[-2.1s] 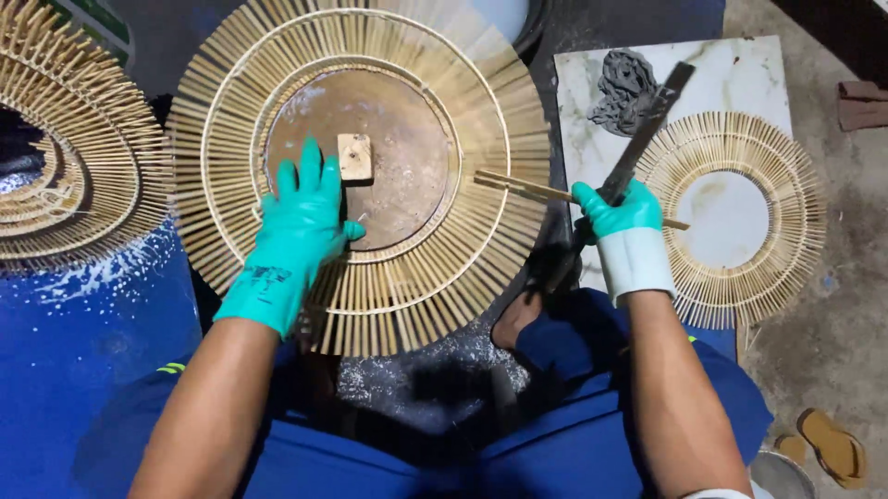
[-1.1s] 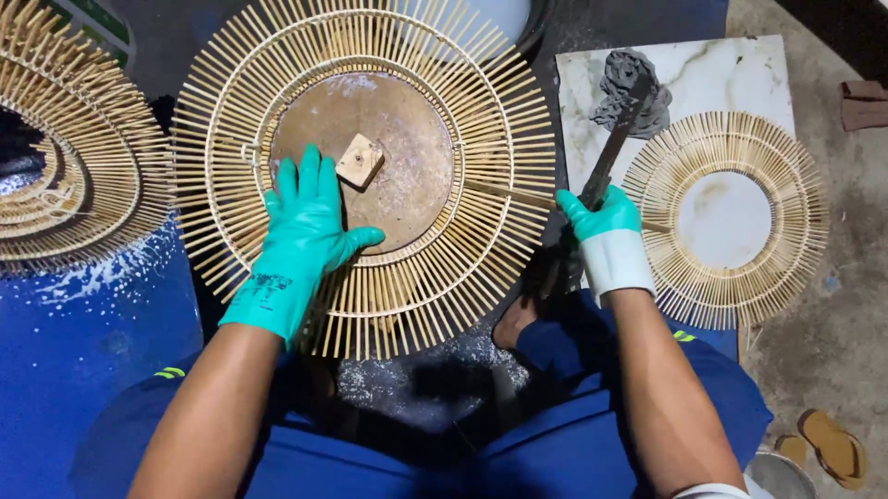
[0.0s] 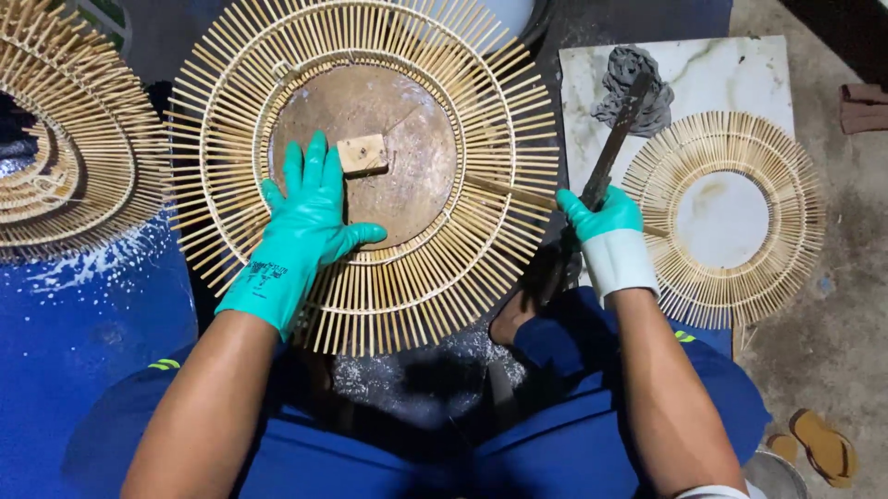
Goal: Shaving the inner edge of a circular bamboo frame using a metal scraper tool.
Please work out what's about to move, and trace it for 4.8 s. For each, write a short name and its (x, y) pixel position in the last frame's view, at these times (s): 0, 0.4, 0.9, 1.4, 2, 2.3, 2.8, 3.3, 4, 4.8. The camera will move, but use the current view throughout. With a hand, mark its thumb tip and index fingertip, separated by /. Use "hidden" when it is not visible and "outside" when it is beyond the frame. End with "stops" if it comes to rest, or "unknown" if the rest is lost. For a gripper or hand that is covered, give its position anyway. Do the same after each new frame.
long dark metal scraper: (597, 186) (634, 167) (637, 169) (696, 202) (656, 174) (597, 186) (626, 177) (596, 190) (598, 190) (689, 187)
thin wooden stick: (566, 207) (597, 195) (570, 190) (532, 222) (604, 199) (565, 204) (588, 205) (569, 211) (570, 213) (530, 190)
right hand: (562, 196)/(576, 203) (587, 182)/(607, 196) (584, 188)/(596, 197) (573, 203)/(580, 194) (603, 188)/(618, 200) (560, 195)/(579, 204) (582, 190)/(600, 201) (563, 203)/(583, 212) (564, 203)/(582, 213) (599, 178)/(604, 175)

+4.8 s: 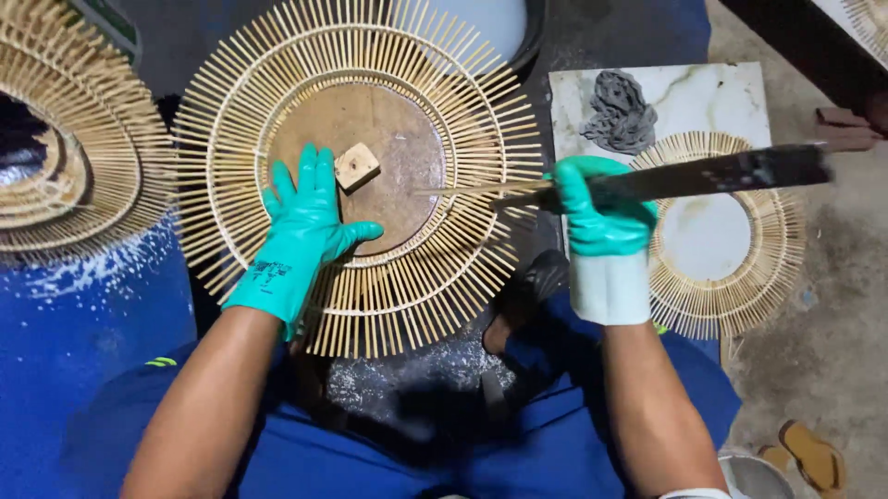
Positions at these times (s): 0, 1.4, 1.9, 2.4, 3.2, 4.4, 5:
large circular bamboo frame: (354, 169) (430, 239) (163, 135) (206, 172) (331, 196) (358, 187) (337, 180)
long dark metal scraper: (666, 182) hidden hidden (582, 257) (556, 271) (564, 234) (553, 218)
thin wooden stick: (520, 187) (750, 495) stops
round wooden turntable with center block: (355, 166) (383, 201) (383, 201) (383, 201) (383, 201) (383, 201) (347, 172)
left hand: (378, 237)/(322, 153) (403, 346)/(432, 306) outside outside (158, 268)/(167, 236) (206, 268)/(210, 247) (399, 278)/(359, 171)
right hand: (583, 174)/(588, 172) outside unknown

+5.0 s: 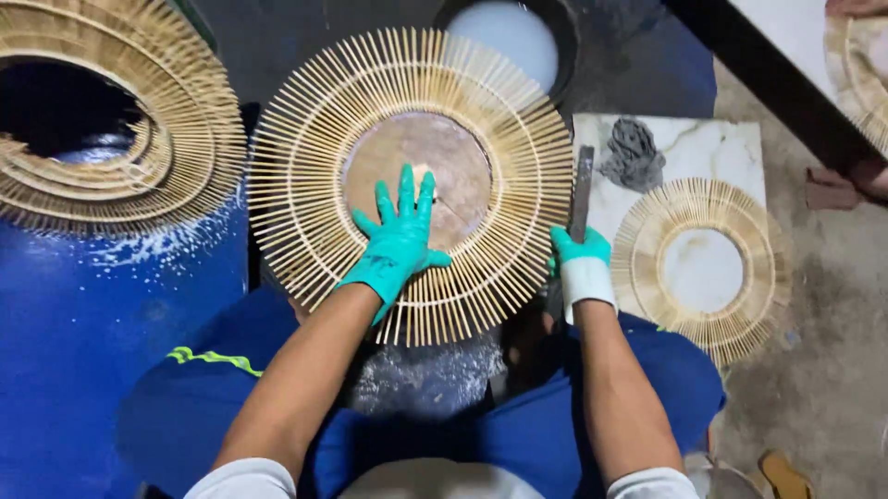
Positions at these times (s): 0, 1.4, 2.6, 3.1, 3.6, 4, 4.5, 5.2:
large circular bamboo frame: (413, 184) (406, 190) (426, 182) (433, 185) (432, 188) (430, 184) (426, 191) (429, 185)
long dark metal scraper: (576, 233) (634, 226) (537, 265) (533, 259) (585, 344) (565, 336) (559, 324) (564, 320)
round wooden turntable with center block: (418, 180) (405, 187) (425, 176) (437, 176) stops
left hand: (451, 267)/(431, 179) (480, 220)/(464, 150) (414, 252)/(371, 184) (438, 259)/(387, 198) (464, 240)/(416, 189) (460, 245)/(414, 194) (458, 241)/(413, 194) (468, 248)/(421, 200)
right hand: (555, 231)/(557, 235) (625, 215)/(624, 205) (538, 271)/(540, 230) (536, 273)/(543, 233) (597, 301)/(587, 289) (576, 301)/(569, 290) (572, 294)/(571, 283) (570, 289)/(564, 281)

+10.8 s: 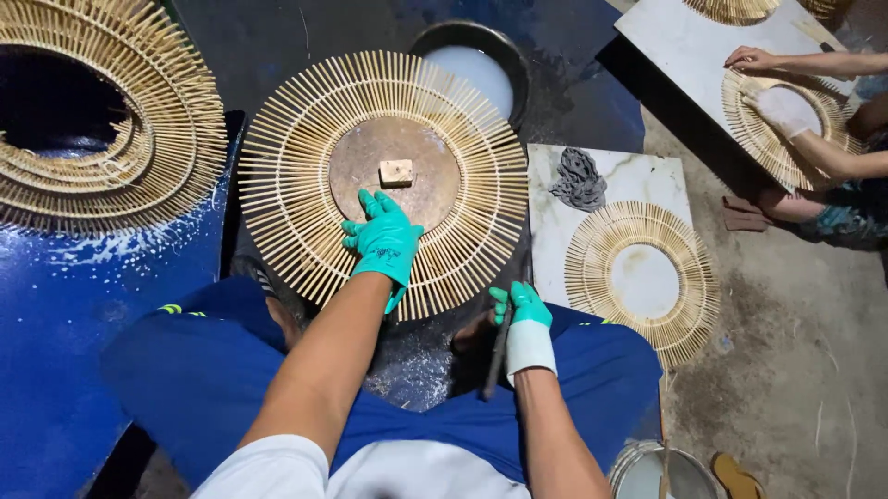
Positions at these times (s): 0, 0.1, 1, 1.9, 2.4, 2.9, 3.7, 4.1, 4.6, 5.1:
long dark metal scraper: (505, 313) (505, 311) (512, 310) (513, 303) (527, 305) (523, 311) (530, 310) (507, 318) (518, 311) (521, 311)
right hand: (513, 284)/(512, 277) (514, 282)/(513, 277) (517, 280)/(522, 272) (521, 278)/(530, 268) (529, 281)/(529, 265) (525, 283)/(525, 275) (528, 291)/(527, 279) (515, 290)/(512, 281) (520, 290)/(520, 282) (525, 286)/(532, 276)

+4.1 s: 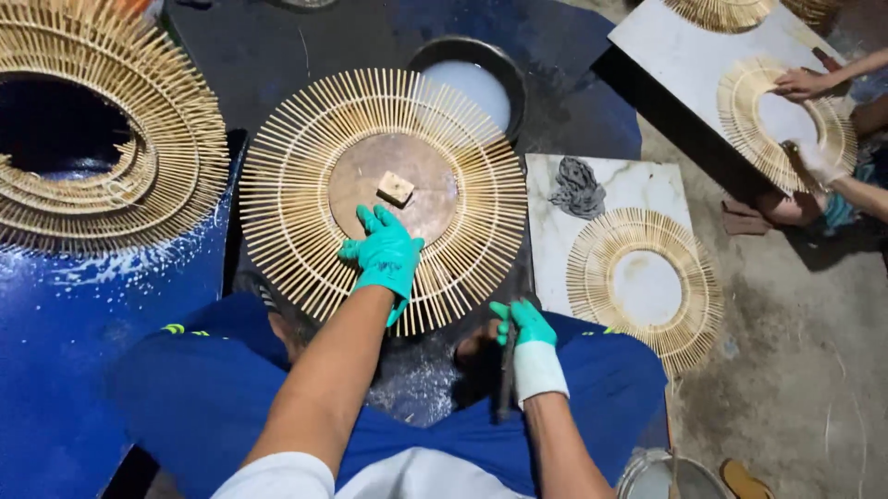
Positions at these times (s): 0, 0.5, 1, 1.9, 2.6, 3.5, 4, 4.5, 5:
long dark metal scraper: (509, 333) (520, 325) (523, 326) (530, 323) (537, 331) (532, 328) stops
left hand: (424, 244)/(381, 206) (428, 251)/(379, 210) (425, 251)/(379, 207) (423, 254)/(377, 211) (418, 251)/(376, 206) (416, 248)/(377, 203) (423, 249)/(372, 208) (411, 289)/(397, 239) (430, 254)/(380, 213)
right hand: (516, 304)/(513, 296) (521, 304)/(521, 296) (526, 300)/(532, 290) (529, 298)/(534, 286) (532, 305)/(534, 292) (530, 302)/(528, 290) (529, 294)/(531, 281) (530, 295)/(534, 284) (534, 296)/(539, 284)

